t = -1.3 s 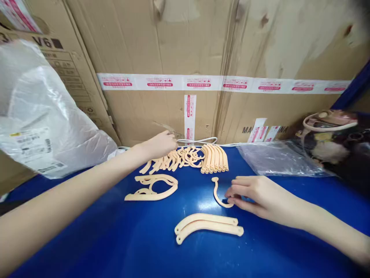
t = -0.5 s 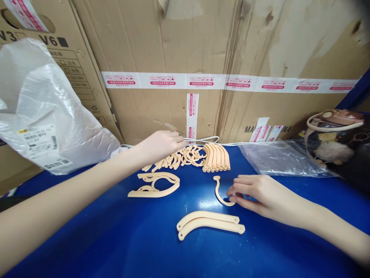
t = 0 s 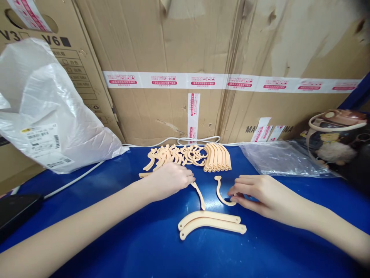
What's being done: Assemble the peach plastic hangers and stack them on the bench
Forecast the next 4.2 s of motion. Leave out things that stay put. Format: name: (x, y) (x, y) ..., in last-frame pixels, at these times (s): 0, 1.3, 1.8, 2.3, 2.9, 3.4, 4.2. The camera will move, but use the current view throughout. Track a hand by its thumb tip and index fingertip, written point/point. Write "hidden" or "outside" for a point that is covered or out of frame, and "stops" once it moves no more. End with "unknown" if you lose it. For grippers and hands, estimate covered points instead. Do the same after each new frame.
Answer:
short notched peach hanger tip: (198, 192) (197, 187) (197, 187) (190, 175) hidden hidden (192, 193)
short notched peach hanger tip: hidden (156, 162) (189, 167) (202, 185) (201, 189) stops
left hand: (189, 177)/(192, 181) (162, 165)/(155, 167) (190, 165)/(183, 178) (196, 190)/(194, 202) (196, 199)/(192, 200) (190, 192)/(190, 195) (200, 217)/(201, 198)
right hand: (234, 197)/(231, 201) (233, 200)/(230, 203) (233, 195)/(225, 194) (203, 177)/(192, 175) (198, 180)/(197, 183) (208, 187)/(204, 182) (210, 187)/(203, 184)

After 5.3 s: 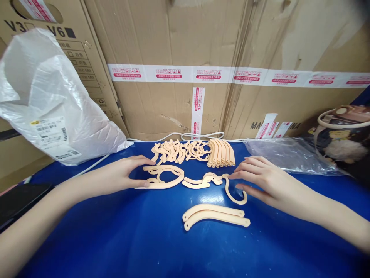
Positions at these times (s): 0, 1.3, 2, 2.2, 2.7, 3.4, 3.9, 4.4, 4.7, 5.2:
peach plastic hanger hook: (229, 195) (229, 195) (230, 195) (231, 195) (228, 194) (228, 170) (223, 170) stops
long curved peach hanger arm: (216, 216) (216, 216) (216, 216) (216, 216) (216, 216) (217, 216) (222, 221) (180, 180) (181, 201) (186, 196)
folded peach plastic hanger: (161, 177) (151, 176) stops
left hand: (150, 183)/(156, 164) (154, 171)/(161, 162) (187, 209)/(194, 180) (189, 211)/(195, 180) (195, 209)/(200, 194) (204, 220)/(197, 224) (205, 221)/(199, 220) (185, 178)/(186, 202) (186, 210)/(183, 214) (195, 200)/(194, 205)
right hand: (238, 186)/(228, 181) (238, 185)/(230, 182) (238, 182)/(223, 182) (234, 184)/(222, 180) (233, 181)/(225, 178) (218, 176)/(219, 180) (211, 185)/(211, 187) (212, 188)/(211, 189) (212, 186)/(210, 187) (213, 184)/(211, 174)

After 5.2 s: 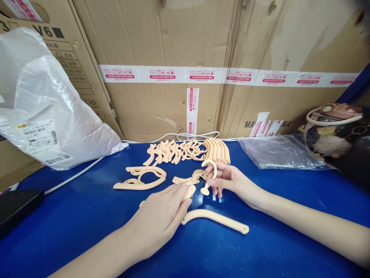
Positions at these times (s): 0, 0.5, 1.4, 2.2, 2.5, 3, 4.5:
peach plastic hanger hook: (214, 168) (215, 166) (215, 171) (218, 172) (216, 171) (215, 175) (205, 166)
long curved peach hanger arm: (182, 196) (187, 196) (194, 201) (187, 200) (186, 199) (189, 202) (177, 214)
left hand: (190, 199)/(189, 205) (196, 201)/(198, 203) (190, 206)/(200, 193) (194, 202)/(204, 180) (193, 203)/(206, 183) (193, 205)/(206, 193) (202, 189)/(199, 196)
right hand: (208, 183)/(205, 174) (209, 180)/(205, 167) (208, 193)/(212, 180) (209, 184)/(203, 163) (209, 184)/(204, 162) (209, 189)/(199, 165) (209, 218)/(208, 215)

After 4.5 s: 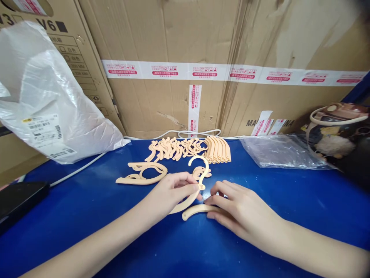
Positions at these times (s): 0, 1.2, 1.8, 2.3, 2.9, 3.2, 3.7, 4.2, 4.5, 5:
peach plastic hanger hook: (206, 162) (201, 169) (199, 178) (195, 165) (200, 171) (202, 171) stops
long curved peach hanger arm: (178, 208) (173, 219) (173, 238) (172, 218) (174, 218) (175, 220) (175, 221) (173, 220) (175, 219) (176, 218)
long curved peach hanger arm: (209, 208) (213, 197) (215, 189) (213, 195) (214, 199) (214, 199) (213, 203) (211, 206) stops
left hand: (202, 185)/(200, 191) (202, 187)/(203, 188) (210, 208)/(200, 210) (199, 184)/(201, 184) (202, 188)/(203, 193) (204, 189)/(204, 191) (204, 190)/(200, 193) (204, 192)/(201, 196) (203, 193)/(200, 197) (204, 192)/(200, 200)
right hand: (209, 212)/(208, 210) (217, 203)/(204, 190) (221, 196)/(212, 191) (217, 201)/(208, 195) (217, 203)/(208, 196) (217, 203)/(209, 196) (215, 210)/(208, 201) (216, 212)/(209, 209) (216, 211)/(210, 209) (215, 212)/(211, 213)

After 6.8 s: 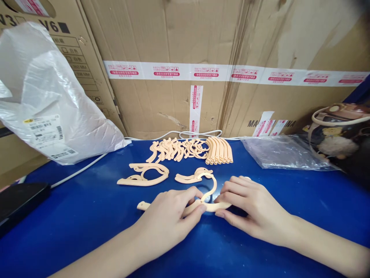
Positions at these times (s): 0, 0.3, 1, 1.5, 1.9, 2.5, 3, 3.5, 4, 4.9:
peach plastic hanger hook: (214, 181) (215, 181) (211, 178) (213, 178) (221, 172) (222, 171) (220, 175) (216, 172) (223, 177) (225, 174)
long curved peach hanger arm: (185, 211) (186, 209) (189, 207) (201, 215) (210, 217) (216, 191) (223, 193) (217, 199) (220, 201) (222, 201)
long curved peach hanger arm: (223, 205) (222, 198) (216, 178) (219, 179) (223, 171) (220, 167) (218, 173) (219, 168) (227, 171) (228, 168)
short notched peach hanger tip: (194, 175) (194, 175) (194, 175) (194, 175) (194, 175) (198, 173) (193, 179) (191, 180) (193, 181) (191, 184)
short notched peach hanger tip: (197, 179) (197, 179) (197, 179) (197, 179) (197, 179) (201, 177) (198, 181) (200, 178) (191, 186) (199, 197)
left hand: (204, 205)/(202, 211) (207, 207)/(201, 211) (204, 206)/(203, 209) (211, 222)/(215, 203) (209, 222)/(212, 218) (207, 212)/(204, 176) (176, 194)/(193, 185) (180, 188)/(198, 171) (195, 189)/(192, 189) (200, 198)/(195, 211)
right hand: (218, 210)/(222, 211) (220, 204)/(219, 198) (221, 203)/(208, 187) (223, 197)/(219, 198) (227, 183)/(225, 185) (233, 176)/(227, 179) (234, 175)/(228, 180) (220, 202)/(221, 205) (222, 206)/(221, 203) (222, 206)/(213, 198)

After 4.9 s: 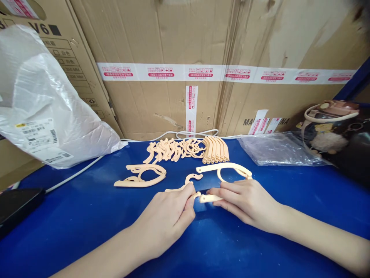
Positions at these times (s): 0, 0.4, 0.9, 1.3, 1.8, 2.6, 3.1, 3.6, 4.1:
peach plastic hanger hook: (220, 172) (219, 174) (217, 177) (216, 180) (217, 180) (216, 181) (215, 183) (214, 181) (211, 175)
long curved peach hanger arm: (217, 198) (216, 202) (213, 205) (215, 204) (215, 204) (214, 205) (214, 211) (214, 211) (212, 202)
long curved peach hanger arm: (223, 166) (222, 167) (221, 169) (220, 174) (220, 174) (220, 175) (220, 177) (219, 173) (214, 166)
short notched peach hanger tip: (195, 195) (194, 203) (196, 206) (198, 205) (195, 208) (194, 208) (193, 215) (193, 211) (192, 208)
left hand: (195, 197)/(191, 209) (204, 212)/(193, 213) (202, 208)/(190, 209) (202, 207)/(190, 206) (199, 208)/(189, 209) (198, 207)/(189, 210) (199, 214)/(191, 215) (204, 216)/(196, 217) (200, 210)/(193, 210)
right hand: (217, 203)/(209, 196) (216, 205)/(207, 197) (216, 210)/(206, 201) (215, 211)/(206, 205) (214, 211)/(208, 208) (214, 210)/(209, 210) (215, 214)/(206, 213) (215, 215)/(206, 208) (221, 201)/(214, 197)

